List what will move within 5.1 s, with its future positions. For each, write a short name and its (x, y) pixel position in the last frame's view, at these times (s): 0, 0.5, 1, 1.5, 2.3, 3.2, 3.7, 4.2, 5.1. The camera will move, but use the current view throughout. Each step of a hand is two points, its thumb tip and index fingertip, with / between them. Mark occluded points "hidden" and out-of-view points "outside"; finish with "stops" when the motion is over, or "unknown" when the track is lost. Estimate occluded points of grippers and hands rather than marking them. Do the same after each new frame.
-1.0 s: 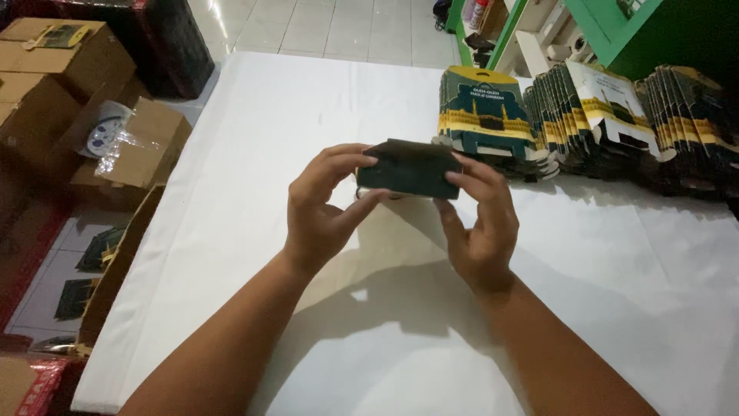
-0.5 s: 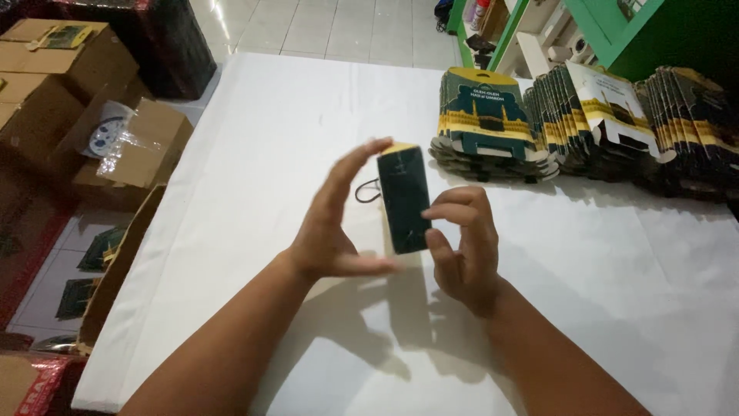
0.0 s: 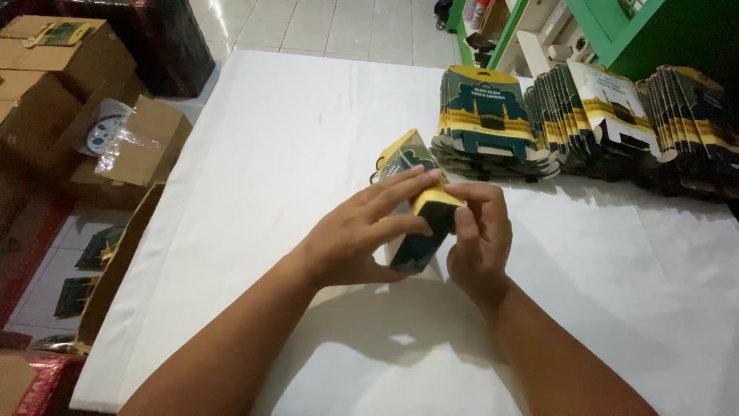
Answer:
dark green and yellow cardboard gift box: (418, 206) (413, 196) (417, 199) (412, 188) (412, 209) (421, 156) (394, 195) (399, 212) (396, 198)
left hand: (416, 266)/(436, 229) (424, 252)/(405, 199) (424, 260)/(414, 204) (422, 248)/(417, 175) (419, 246)/(399, 193) (372, 174)/(314, 126) (410, 241)/(377, 142) (415, 241)/(393, 157) (360, 192)/(367, 144)
right hand: (470, 213)/(457, 183) (430, 214)/(442, 163) (445, 211)/(454, 172) (397, 230)/(456, 165) (418, 242)/(440, 203) (442, 189)/(470, 169) (432, 196)/(418, 178) (425, 243)/(406, 215) (413, 218)/(413, 193)

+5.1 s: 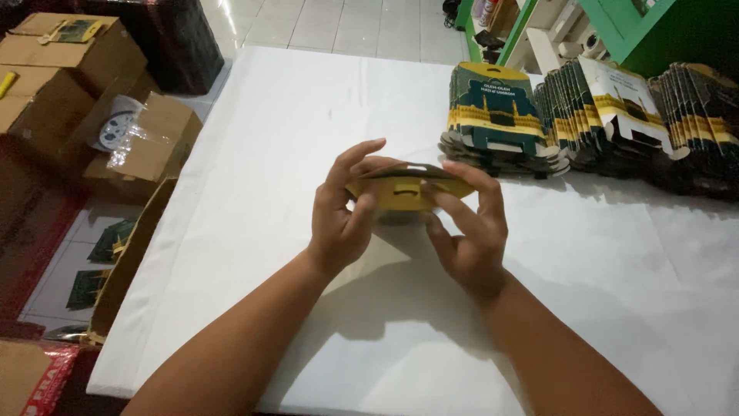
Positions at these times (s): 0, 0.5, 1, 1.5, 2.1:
left hand: (371, 185)/(378, 138) (366, 182)/(384, 149) (397, 199)/(390, 172) (401, 194)/(394, 188) (403, 202)/(394, 192)
right hand: (423, 213)/(424, 188) (427, 208)/(436, 177) (430, 202)/(450, 168) (422, 200)/(425, 178) (436, 211)/(447, 183)

